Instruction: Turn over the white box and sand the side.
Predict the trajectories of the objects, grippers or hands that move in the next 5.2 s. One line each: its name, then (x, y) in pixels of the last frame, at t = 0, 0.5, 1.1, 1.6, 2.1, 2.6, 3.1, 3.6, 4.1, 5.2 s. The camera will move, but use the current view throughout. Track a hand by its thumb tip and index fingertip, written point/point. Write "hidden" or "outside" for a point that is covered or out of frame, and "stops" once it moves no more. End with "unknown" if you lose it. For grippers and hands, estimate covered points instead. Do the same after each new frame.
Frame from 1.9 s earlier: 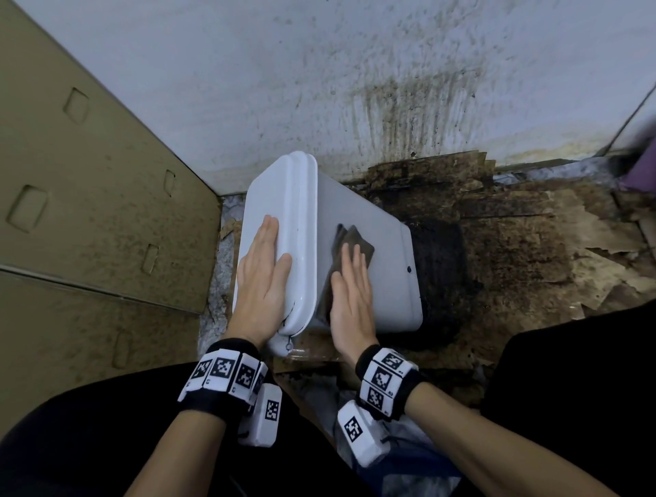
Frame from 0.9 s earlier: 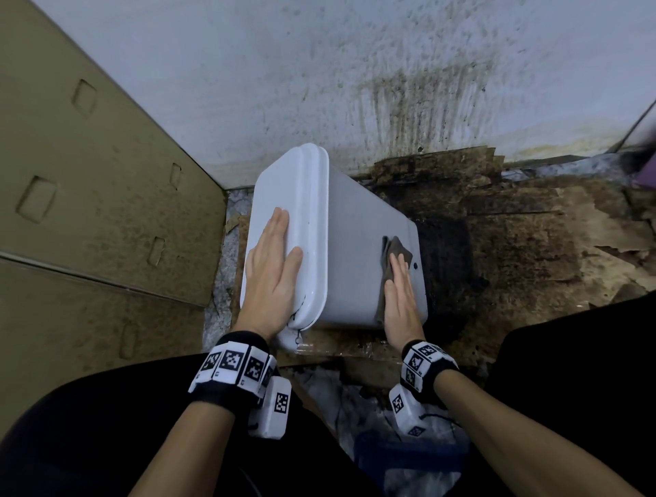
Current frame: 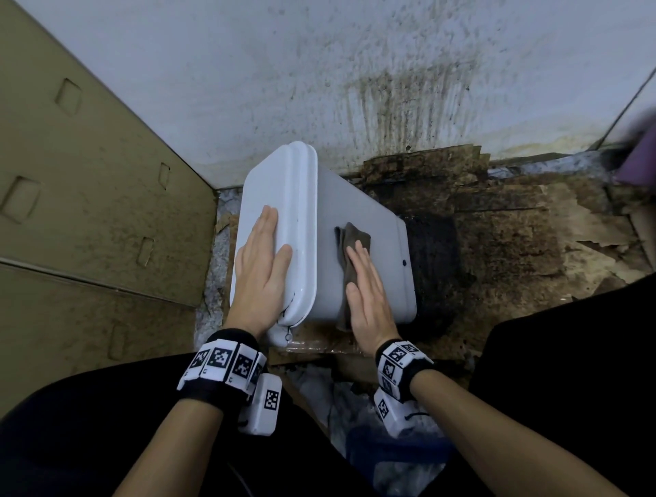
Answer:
white lidded plastic box: (318, 241) (319, 242) (315, 243) (312, 246) (340, 244) (380, 241) (383, 241) (377, 239) (371, 239) (391, 247)
folded dark sandpaper: (352, 268) (387, 277) (340, 256) (360, 234) (398, 220) (444, 227) (443, 240) (425, 249) (450, 166) (495, 216)
left hand: (284, 245)/(273, 209) (288, 246)/(277, 208) (287, 244)/(276, 208) (310, 240)/(297, 203) (355, 236)/(351, 196) (347, 243)/(314, 230) (365, 244)/(331, 230) (349, 233)/(321, 213) (338, 258)/(293, 268) (320, 235)/(297, 221)
right hand: (354, 281)/(353, 250) (383, 282)/(389, 259) (330, 272)/(334, 240) (370, 232)/(367, 210) (374, 236)/(400, 195) (401, 237)/(444, 193) (403, 241)/(456, 205) (384, 245)/(448, 218) (409, 160)/(467, 139) (456, 203)/(525, 187)

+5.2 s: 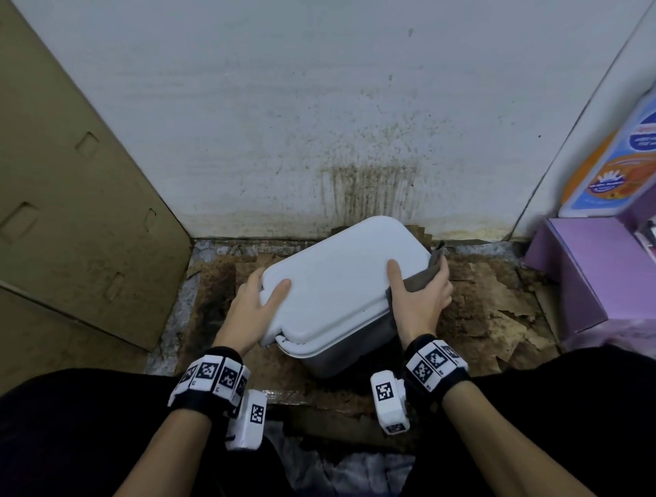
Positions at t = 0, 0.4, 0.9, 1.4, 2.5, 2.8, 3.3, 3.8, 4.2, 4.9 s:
white lidded plastic box: (345, 292) (340, 292) (344, 289) (350, 289) (288, 280) (276, 280) (277, 279) stops
folded dark sandpaper: (422, 275) (424, 253) (433, 259) (435, 286) (361, 264) (360, 266) (299, 259) (300, 259) (347, 296) (325, 280)
left hand: (290, 276)/(272, 266) (290, 290)/(247, 280) (289, 278)/(261, 275) (288, 259)/(274, 239) (333, 245)/(314, 220) (308, 244)/(292, 212) (279, 245)/(266, 213) (277, 248)/(266, 216) (270, 245)/(269, 217) (273, 242)/(255, 211)
right hand: (394, 262)/(443, 256) (409, 235)/(424, 235) (410, 245)/(430, 239) (423, 271)/(443, 266) (375, 252)/(358, 248) (378, 252)/(366, 243) (304, 254)/(306, 232) (297, 264)/(303, 234) (350, 296)/(355, 275) (322, 282)/(329, 257)

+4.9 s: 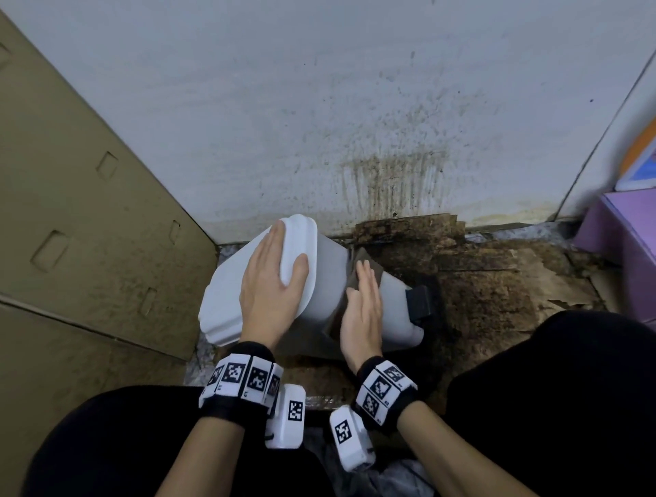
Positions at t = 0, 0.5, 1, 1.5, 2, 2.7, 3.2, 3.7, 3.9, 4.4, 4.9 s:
folded dark sandpaper: (358, 287) (358, 284) (391, 307) (332, 270) (372, 278) (360, 281) (329, 272) (391, 308) (392, 308) (332, 275) (353, 277)
left hand: (300, 254)/(278, 221) (303, 255)/(282, 221) (303, 254)/(283, 221) (294, 257)/(280, 224) (296, 258)/(281, 225) (286, 259)/(277, 227) (289, 258)/(279, 227) (279, 255)/(269, 223) (282, 254)/(273, 223) (291, 254)/(281, 222) (290, 257)/(280, 224)
right hand: (356, 290)/(359, 262) (360, 288)/(359, 262) (393, 309)/(397, 289) (331, 264)/(333, 237) (375, 272)/(370, 257) (364, 269)/(362, 250) (327, 281)/(328, 250) (391, 322)/(391, 295) (392, 322)/(393, 296) (336, 283)/(333, 251) (358, 266)/(357, 247)

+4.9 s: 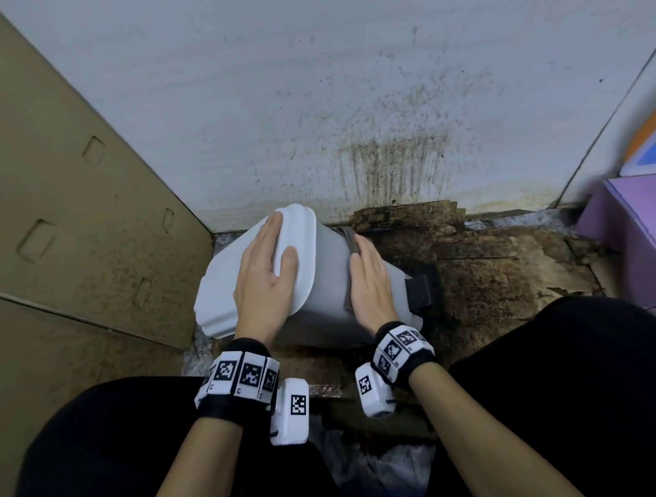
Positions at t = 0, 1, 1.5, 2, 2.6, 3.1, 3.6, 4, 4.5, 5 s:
white lidded plastic box: (303, 280) (308, 285) (318, 284) (357, 290) (380, 299) (371, 295) (370, 290) stops
folded dark sandpaper: (352, 266) (356, 244) (399, 223) (444, 236) (491, 273) (471, 295) (463, 251) (453, 252) (444, 294) (434, 274)
left hand: (286, 246)/(276, 212) (320, 250)/(307, 212) (373, 247)/(359, 213) (300, 271)/(252, 260) (325, 272)/(267, 253) (318, 250)/(272, 245) (352, 277)/(310, 288) (369, 292)/(336, 299) (351, 274)/(330, 260) (363, 293)/(309, 286)
right hand: (357, 256)/(356, 235) (359, 249)/(355, 227) (397, 228)/(400, 206) (408, 249)/(439, 212) (450, 276)/(496, 249) (422, 300)/(483, 281) (441, 249)/(458, 232) (434, 255)/(441, 238) (422, 294)/(448, 280) (413, 277)/(430, 256)

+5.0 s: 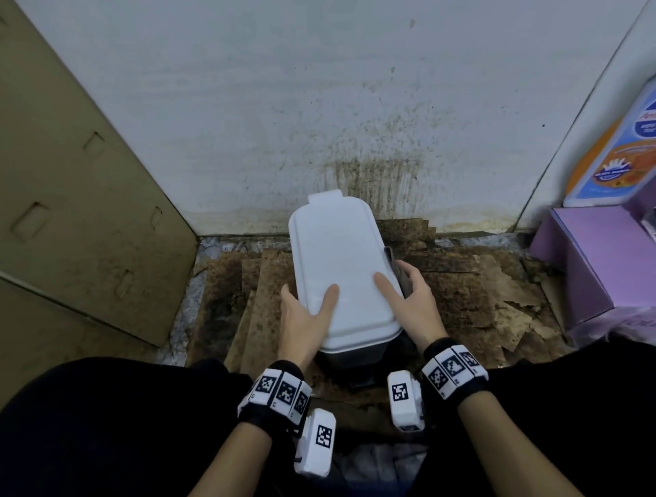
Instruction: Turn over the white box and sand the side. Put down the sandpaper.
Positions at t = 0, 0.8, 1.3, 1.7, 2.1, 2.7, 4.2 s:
folded dark sandpaper: (398, 272) (414, 275) (353, 282) (354, 292) (340, 283) (350, 279) outside
left hand: (335, 284)/(288, 280) (337, 281)/(316, 272) (299, 262)/(314, 278) (313, 271)/(307, 268) (315, 259)/(320, 256) (302, 254)/(303, 251) outside
right hand: (378, 272)/(395, 258) (413, 277)/(412, 267) (345, 286)/(330, 274) (332, 301)/(313, 295) (334, 315)/(352, 257) (389, 266)/(383, 265) outside

